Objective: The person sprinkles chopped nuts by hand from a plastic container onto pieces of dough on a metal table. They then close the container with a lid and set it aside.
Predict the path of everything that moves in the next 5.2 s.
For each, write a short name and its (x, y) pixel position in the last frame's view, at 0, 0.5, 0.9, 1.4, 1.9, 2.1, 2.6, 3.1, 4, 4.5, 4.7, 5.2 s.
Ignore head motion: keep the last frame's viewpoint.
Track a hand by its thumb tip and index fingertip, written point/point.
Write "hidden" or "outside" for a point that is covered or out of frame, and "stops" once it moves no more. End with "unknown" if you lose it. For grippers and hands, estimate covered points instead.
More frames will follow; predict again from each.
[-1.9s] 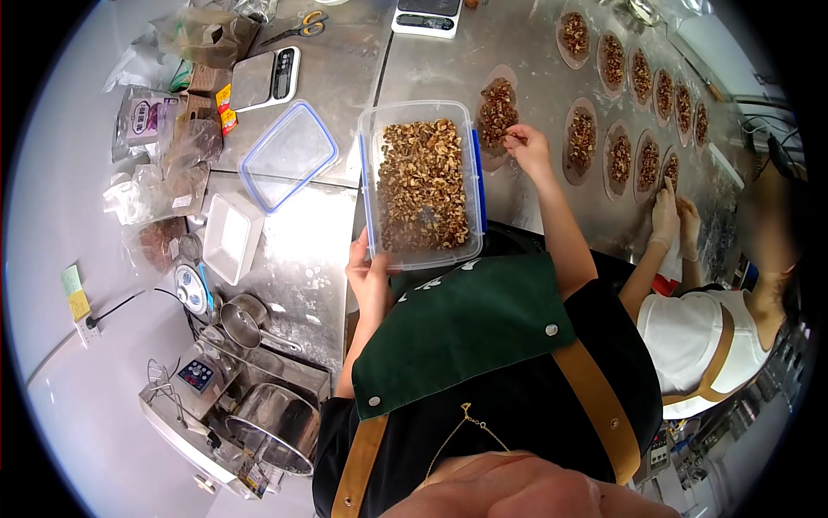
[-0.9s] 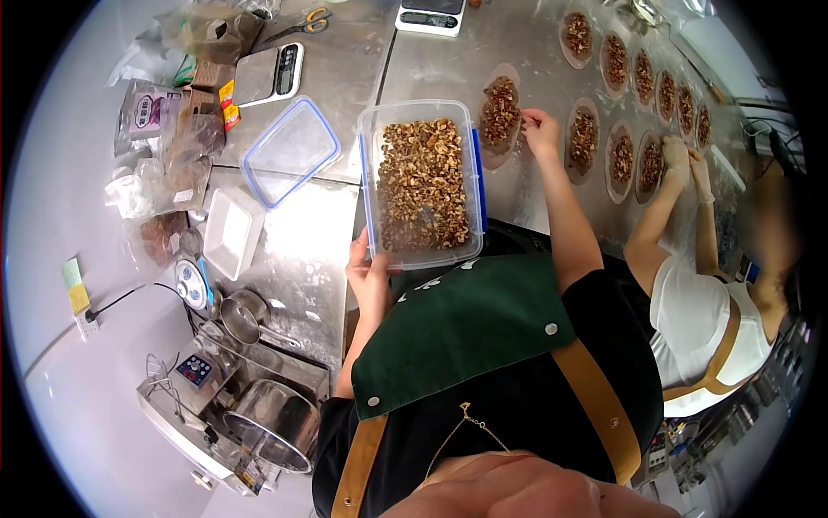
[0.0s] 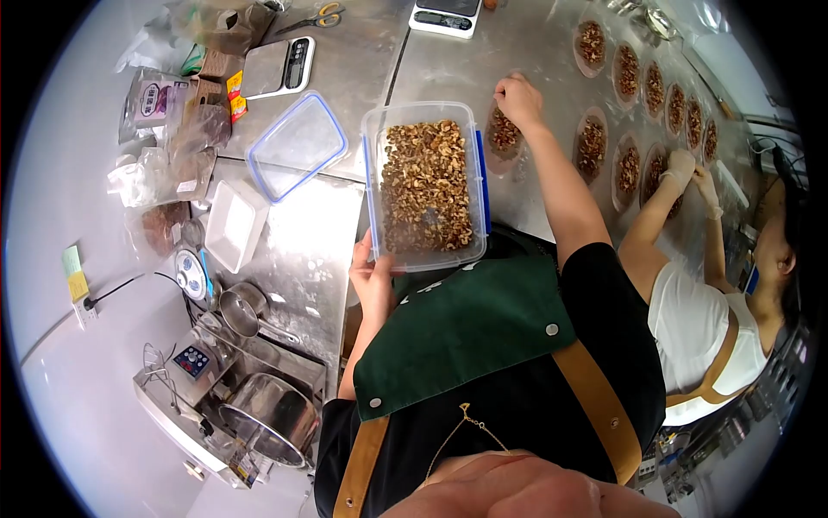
clear plastic container of chopped nuts: (426, 186) (421, 185) (425, 183) (437, 182) (440, 184) (439, 185) (430, 184) (425, 187) (426, 186) (426, 183) (420, 178) (411, 170)
left hand: (388, 257)/(378, 228) (387, 255)/(375, 228) (389, 253)/(378, 224) (395, 245)/(385, 218) (398, 250)/(388, 220) (398, 251)/(388, 220) (390, 253)/(380, 221) (387, 256)/(377, 227) (386, 252)/(376, 224) (385, 250)/(376, 222) (382, 244)/(370, 217) (371, 242)/(361, 215)
right hand: (500, 94)/(499, 92) (520, 85)/(521, 84) (516, 82)/(514, 80) (434, 147)/(431, 143) (416, 163)/(408, 156) (413, 171)/(408, 168) (470, 132)/(467, 125) (518, 95)/(517, 89) (508, 117)/(507, 111) (516, 122)/(514, 117) (434, 215)/(428, 210) (397, 234)/(402, 233)

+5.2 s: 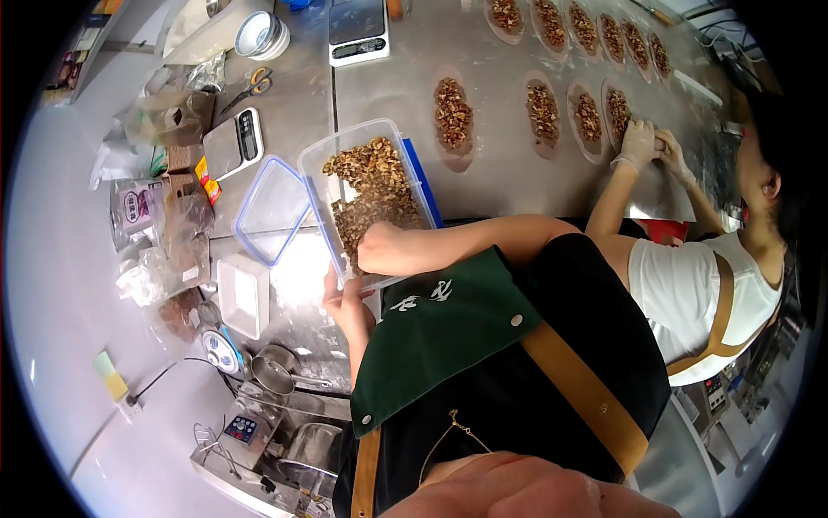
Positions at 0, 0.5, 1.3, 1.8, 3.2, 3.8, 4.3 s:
clear plastic container of chopped nuts: (370, 201) (374, 195) (358, 209) (329, 305) (293, 190) (295, 185) (299, 182)
clear plastic lid with blue rim: (273, 211) (273, 211) (273, 211) (273, 211) (310, 171) stops
left hand: (355, 278)/(340, 257) (356, 270)/(341, 247) (347, 285)/(335, 266) (359, 362)/(344, 353) (284, 217)/(282, 219) (283, 213)/(268, 215) (303, 223)/(298, 218)
right hand: (376, 263)/(380, 261) (383, 229)/(370, 224) (547, 103)/(548, 97) (296, 176)/(303, 167) (314, 185)/(304, 160) (315, 162)/(326, 151) (339, 202)/(349, 173)

